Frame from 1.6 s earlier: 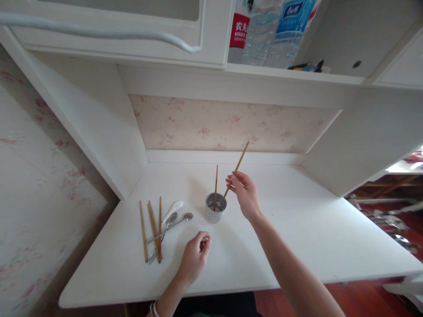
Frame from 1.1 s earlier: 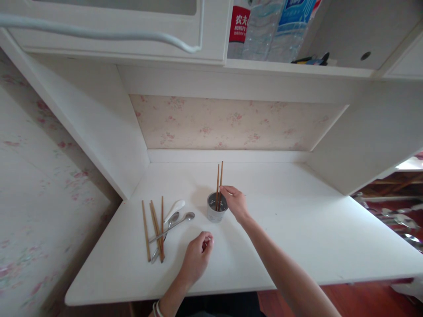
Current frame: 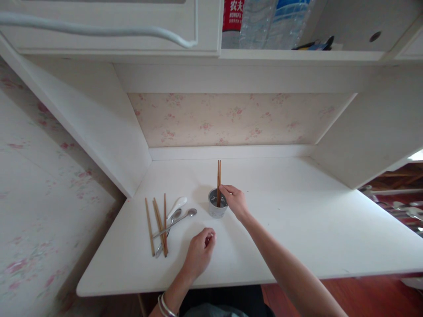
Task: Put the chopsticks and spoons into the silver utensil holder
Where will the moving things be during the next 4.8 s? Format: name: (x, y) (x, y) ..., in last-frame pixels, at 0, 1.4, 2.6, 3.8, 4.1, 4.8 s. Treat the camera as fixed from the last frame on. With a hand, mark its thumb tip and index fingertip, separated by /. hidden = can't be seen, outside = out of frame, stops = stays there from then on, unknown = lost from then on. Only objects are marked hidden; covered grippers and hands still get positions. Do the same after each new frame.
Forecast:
wooden chopstick: (150, 226) (140, 206) (215, 181) (217, 184) hidden hidden
wooden chopstick: (161, 225) (161, 225) (161, 225) (161, 225) (161, 225) (118, 230)
left hand: (215, 235)/(217, 237) (140, 200)/(139, 206) (214, 183)/(216, 186) (208, 220)/(210, 221) unknown
right hand: (222, 186)/(218, 188) (240, 209)/(236, 208) (240, 210)/(236, 209) (244, 216)/(240, 216) (158, 237)/(155, 235) (126, 238)/(122, 220)

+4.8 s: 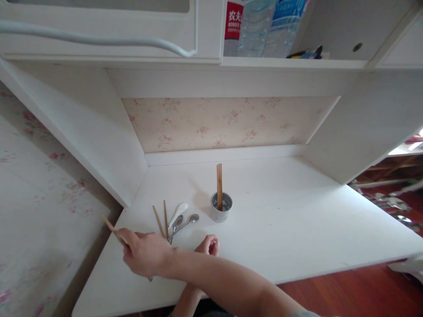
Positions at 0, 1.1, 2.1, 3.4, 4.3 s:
wooden chopstick: (126, 247) (224, 185) hidden hidden hidden
wooden chopstick: (160, 228) (160, 228) (161, 233) (166, 187) (216, 186)
left hand: (216, 243)/(218, 243) (219, 242)/(222, 245) (164, 218)/(163, 221) (171, 184)/(165, 188) (219, 186)/(217, 192)
right hand: (129, 252)/(123, 233) (226, 186)/(221, 189) (243, 209)/(239, 211) stops

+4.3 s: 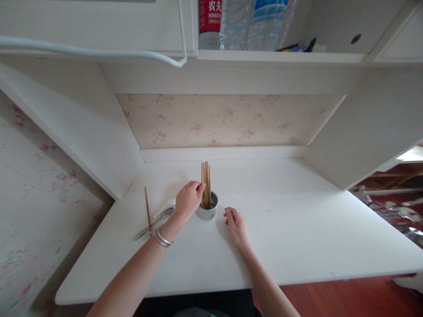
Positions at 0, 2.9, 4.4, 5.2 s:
wooden chopstick: (148, 212) (124, 190) (208, 185) hidden
small metal spoon: (162, 227) (162, 227) (162, 227) (173, 218)
right hand: (229, 211)/(224, 212) (142, 192)/(141, 184) (214, 188)/(211, 188) (230, 210)/(225, 212)

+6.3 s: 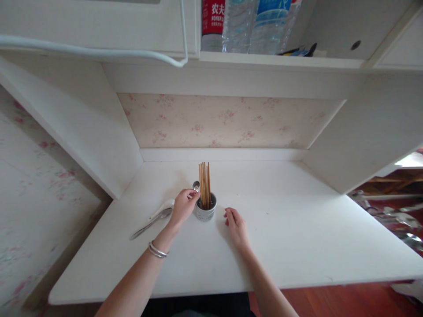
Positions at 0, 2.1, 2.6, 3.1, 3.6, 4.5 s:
large metal spoon: (151, 224) (157, 241) (217, 185) (212, 194) stops
white ceramic spoon: (163, 207) (163, 207) (163, 207) (163, 207) (163, 207) (171, 193)
left hand: (199, 192)/(198, 193) (194, 246)/(200, 238) (197, 244)/(199, 248) (196, 243)/(199, 247) (193, 235)/(194, 240) (170, 193)/(170, 193)
right hand: (228, 211)/(224, 213) (166, 231)/(159, 230) (219, 184)/(230, 182) (214, 191)/(214, 192) (215, 200)/(219, 195) (224, 217)/(224, 215)

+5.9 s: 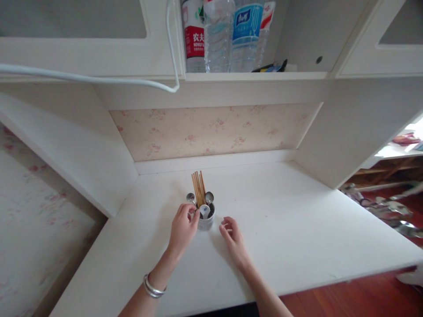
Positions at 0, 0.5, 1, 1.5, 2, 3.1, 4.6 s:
silver perforated utensil holder: (206, 217) (206, 214) (244, 191) (256, 193) (254, 194) (249, 193) (249, 193)
small metal spoon: (192, 200) (193, 200) (233, 176) (248, 177) stops
large metal spoon: (209, 200) (208, 198) (248, 178) (262, 181) (260, 181) stops
white ceramic spoon: (204, 211) (204, 209) (242, 185) (255, 186) (254, 187) stops
bunch of wooden chopsticks: (199, 188) (198, 187) (241, 167) (256, 169) (255, 169) stops
left hand: (198, 211)/(197, 211) (193, 247)/(191, 253) (194, 248)/(193, 255) (193, 250)/(193, 255) (194, 250)/(193, 255) stops
right hand: (222, 226)/(223, 220) (200, 221)/(211, 200) (237, 194)/(249, 183) (249, 195)/(262, 186) (247, 197)/(261, 187) (202, 237)/(210, 251) (200, 239)/(207, 253)

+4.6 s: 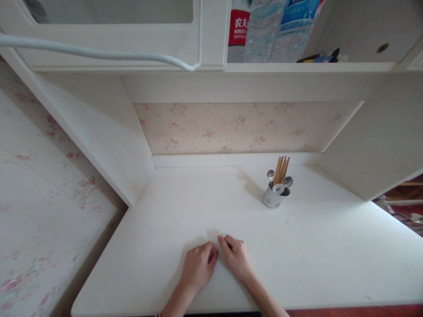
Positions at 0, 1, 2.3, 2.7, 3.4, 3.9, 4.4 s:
silver perforated utensil holder: (275, 196) (275, 196) (266, 203) (222, 270) (218, 260) (220, 262) (217, 287)
small metal spoon: (270, 178) (270, 178) (258, 182) (201, 232) hidden hidden hidden
large metal spoon: (286, 184) (286, 184) (275, 188) (217, 231) hidden hidden hidden
white ceramic spoon: (278, 188) (278, 188) (268, 194) (217, 240) (193, 224) (190, 220) (179, 214)
bunch of wooden chopsticks: (281, 171) (281, 171) (266, 176) (203, 223) (190, 227) (188, 230) (192, 240)
left hand: (214, 251)/(215, 257) (214, 251)/(214, 257) (214, 238)/(212, 238) (195, 207)/(204, 201) (193, 209)/(200, 210) (187, 209)/(196, 210) (177, 204)/(184, 209)
right hand: (220, 238)/(227, 254) (219, 238)/(227, 253) (257, 207)/(262, 199) (220, 266)/(219, 252) (219, 232)/(208, 248) (223, 235)/(210, 253) (220, 268)/(206, 274)

